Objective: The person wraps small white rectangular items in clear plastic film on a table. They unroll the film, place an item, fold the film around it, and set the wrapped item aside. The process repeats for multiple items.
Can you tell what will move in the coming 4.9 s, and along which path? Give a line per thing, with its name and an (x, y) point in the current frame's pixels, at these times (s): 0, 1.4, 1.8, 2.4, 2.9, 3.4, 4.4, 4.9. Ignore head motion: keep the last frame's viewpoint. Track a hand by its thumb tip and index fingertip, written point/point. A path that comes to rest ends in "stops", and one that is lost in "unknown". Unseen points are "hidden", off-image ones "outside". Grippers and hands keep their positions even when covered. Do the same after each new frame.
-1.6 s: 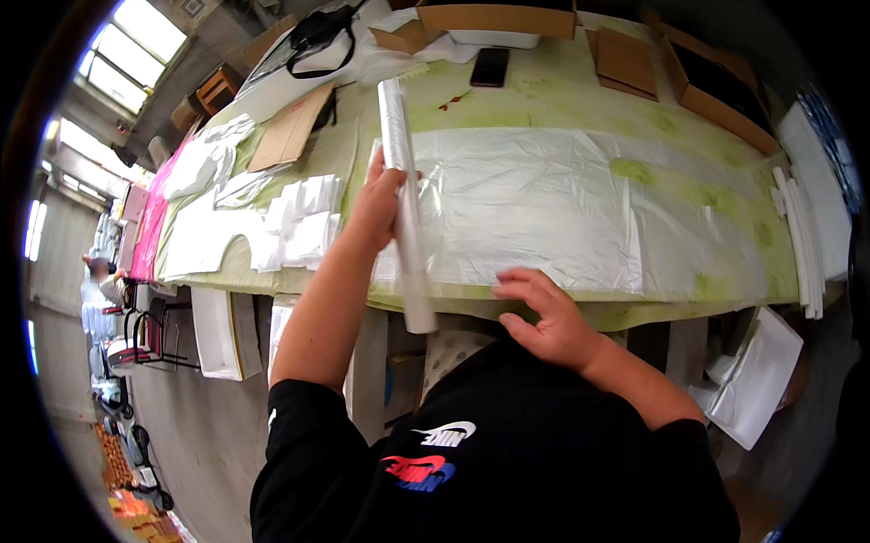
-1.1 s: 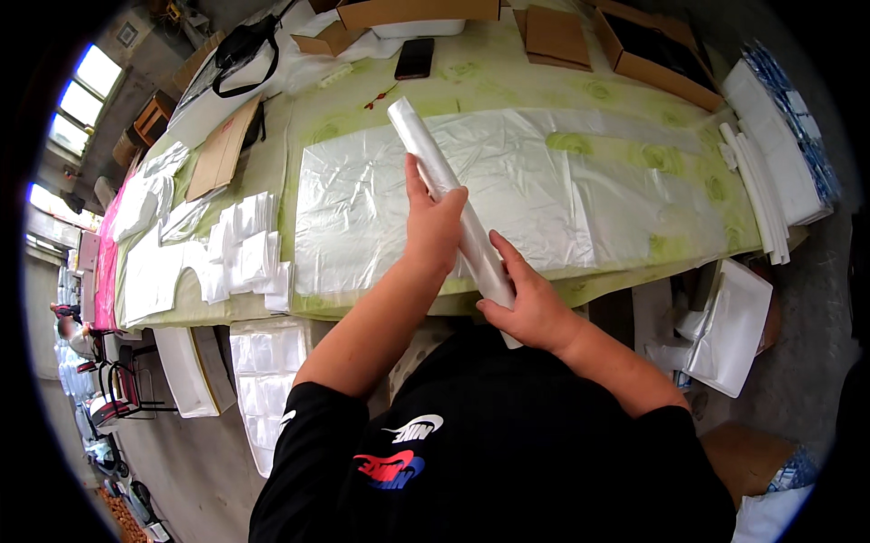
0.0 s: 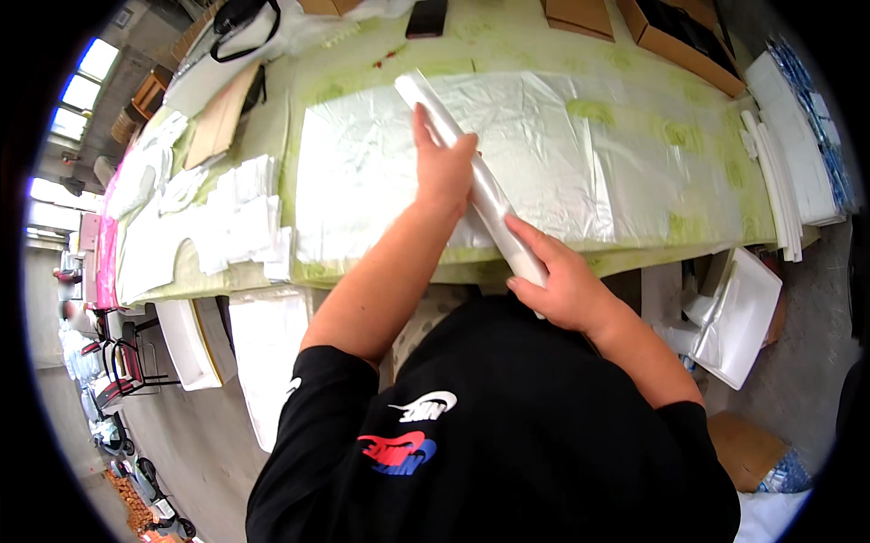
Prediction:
white foam tube: (478, 190) (612, 333) (598, 223) (582, 134) stops
translucent plastic bag: (470, 176) (501, 185) (510, 184) (509, 208) (511, 205) (506, 173) (523, 218) (523, 205)
left hand: (474, 136)/(422, 109) (469, 117)/(459, 100) (513, 271)/(537, 208) (498, 278)/(536, 250) (500, 260)/(515, 230) (499, 230)/(475, 163) (498, 249)/(521, 226) (506, 235)/(505, 175)
right hand: (517, 284)/(510, 218) (638, 410)/(640, 371) (650, 322)/(654, 276) (619, 200)/(616, 157) (542, 252)/(531, 232) (532, 212)/(539, 197) (550, 256)/(542, 230) (547, 236)/(545, 224)

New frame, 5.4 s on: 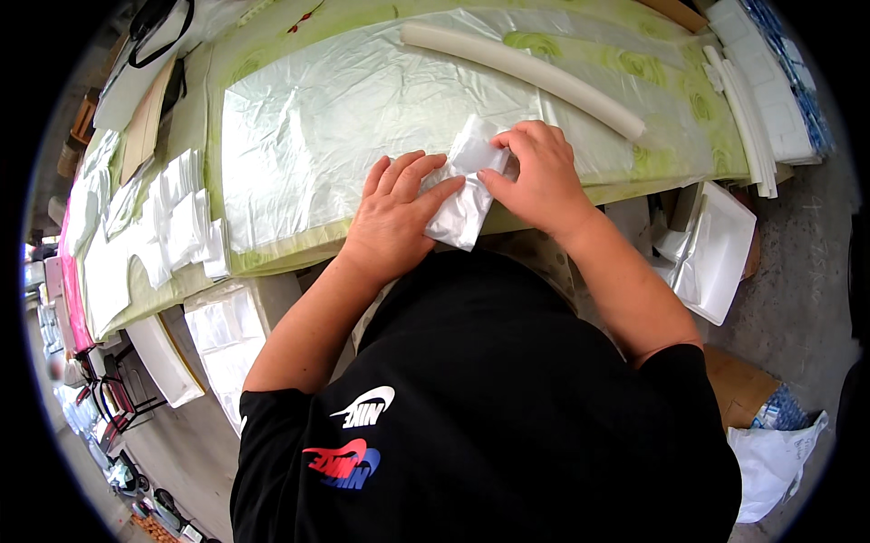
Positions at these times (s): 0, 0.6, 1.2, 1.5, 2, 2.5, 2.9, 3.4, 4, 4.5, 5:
translucent plastic bag: (466, 182) (464, 181) (462, 183) (461, 186) (461, 186) (464, 178) (468, 186) (477, 160) (475, 151) (477, 160) (444, 248)
left hand: (434, 224)/(461, 180) (450, 207)/(443, 174) (452, 211)/(429, 145) (450, 209)/(426, 145) (441, 257)/(467, 199) (430, 238)/(462, 189) (428, 220)/(458, 187) (453, 187)/(447, 181) (452, 172)/(442, 166) (478, 192)/(476, 139) (429, 229)/(440, 227)
right hand: (494, 170)/(501, 145) (483, 170)/(483, 125) (473, 163)/(464, 121) (472, 164)/(469, 127) (469, 160)/(465, 130) (485, 225)/(474, 206) (493, 217)/(486, 203) (497, 199)/(505, 190) (500, 173)/(512, 177) (498, 166)/(489, 127) (454, 238)/(442, 208)

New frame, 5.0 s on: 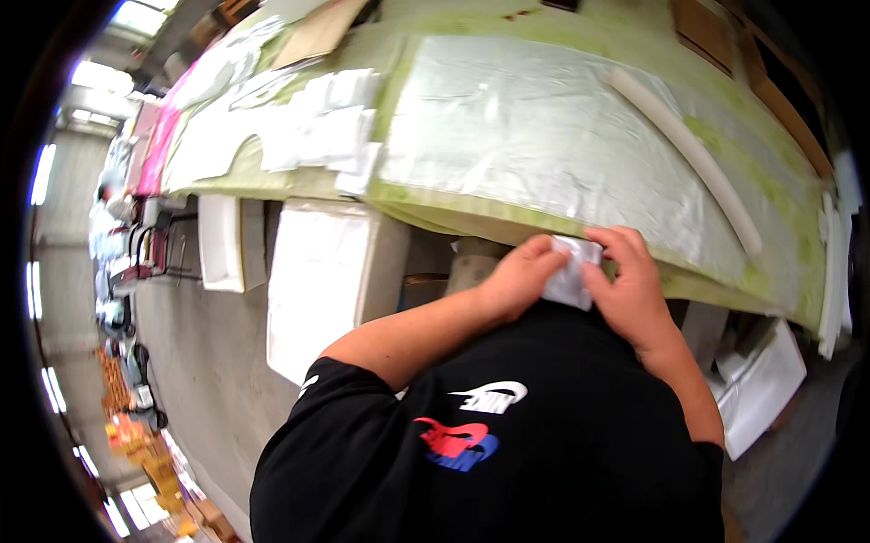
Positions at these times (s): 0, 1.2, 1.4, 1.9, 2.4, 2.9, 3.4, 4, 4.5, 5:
white foam tube: (693, 152) (693, 152) (680, 156) (660, 187) (650, 180) (650, 180) (650, 180) (650, 180) (650, 180) (647, 170)
translucent plastic bag: (585, 143) (585, 143) (585, 143) (585, 143) (633, 203) (647, 199) (660, 189) (576, 163) (550, 147) (568, 145)
left hand: (564, 250)/(571, 252) (323, 148)/(320, 131) (317, 131)/(313, 112) (656, 202)/(679, 177) (710, 247)/(705, 233) (722, 216)/(713, 213) (752, 187)/(741, 177) (542, 83)/(542, 81) (615, 186)/(627, 148) (636, 188)/(658, 159)
right hand: (589, 265)/(590, 236) (712, 210)/(719, 181) (709, 233)/(716, 192) (661, 264)/(684, 235) (666, 314)/(673, 301) (708, 267)/(717, 252) (728, 214)/(744, 179) (765, 227)/(782, 220) (717, 242)/(731, 224) (623, 261)/(625, 233)

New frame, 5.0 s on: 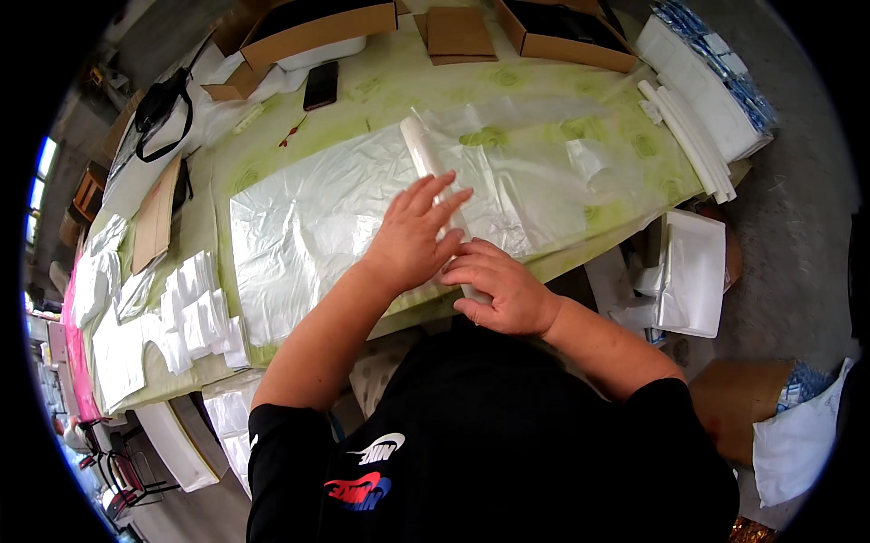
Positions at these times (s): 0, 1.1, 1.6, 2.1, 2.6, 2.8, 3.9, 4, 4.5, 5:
white foam tube: (446, 210) (384, 234) (377, 237) (317, 261) (253, 283) (240, 283) (438, 248) (440, 249) (530, 315) (554, 291)
translucent plastic bag: (387, 220) (358, 244) (346, 242) (315, 247) (258, 263) (243, 263) (426, 238) (428, 239) (421, 222) (427, 224)
left hand: (446, 231)/(451, 194) (405, 276)/(404, 238) (373, 262)/(353, 215) (350, 273)/(336, 240) (283, 278)/(239, 250) (252, 276)/(215, 250) (363, 159)/(359, 161) (362, 159)/(361, 167) (370, 164)/(361, 159) (453, 283)/(453, 220)
right hand: (465, 299)/(450, 279) (526, 141)/(537, 108) (393, 273)/(370, 243) (385, 349)/(368, 344) (403, 341)/(393, 337) (411, 336)/(402, 330) (488, 331)/(469, 266) (491, 332)/(478, 260) (608, 412)/(593, 362) (616, 366)/(608, 321)

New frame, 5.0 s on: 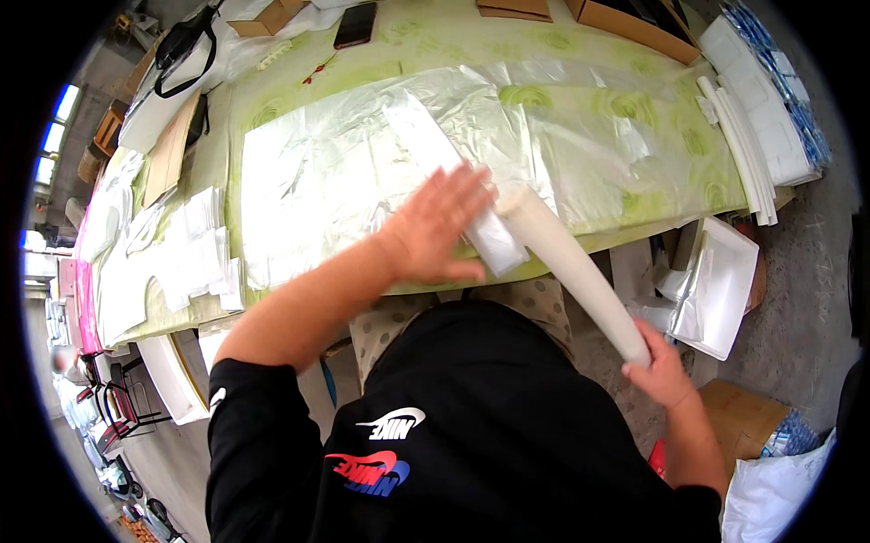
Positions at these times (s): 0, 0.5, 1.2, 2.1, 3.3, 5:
white foam tube: (578, 276) (513, 147) (537, 130) stops
translucent plastic bag: (454, 179) (452, 219) (451, 202) (451, 210) (441, 195) (458, 180)
left hand: (471, 247)/(481, 180) (441, 277)/(482, 248) (445, 247)/(440, 192) (448, 251)/(460, 222) (441, 251)/(425, 186) (446, 231)/(441, 230)
right hand: (625, 370)/(627, 319) (580, 194)/(574, 152) (473, 235)/(475, 224) (479, 250)/(472, 205) (466, 222)/(465, 215) (470, 203)/(482, 206)

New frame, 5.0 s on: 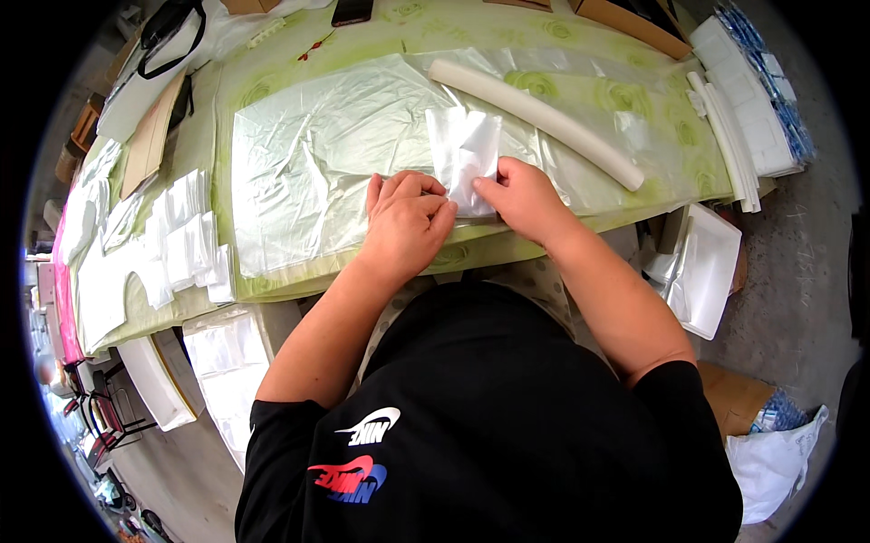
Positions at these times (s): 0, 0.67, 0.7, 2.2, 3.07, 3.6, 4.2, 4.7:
translucent plastic bag: (464, 160) (457, 164) (457, 163) (489, 186) (457, 226) (415, 295) hidden hidden
left hand: (453, 211)/(446, 210) (449, 227)/(438, 164) (449, 228)/(438, 164) (463, 207)/(457, 197) (445, 257)/(447, 246) (396, 283)/(395, 273) (242, 329)/(226, 320) (239, 329)/(230, 317)
right hand: (476, 184)/(486, 188) (466, 190)/(483, 193) (466, 190)/(483, 193) (503, 209)/(514, 207) (487, 244)/(472, 203) (434, 276)/(422, 254) (433, 283)/(423, 271) (568, 168)/(566, 140)

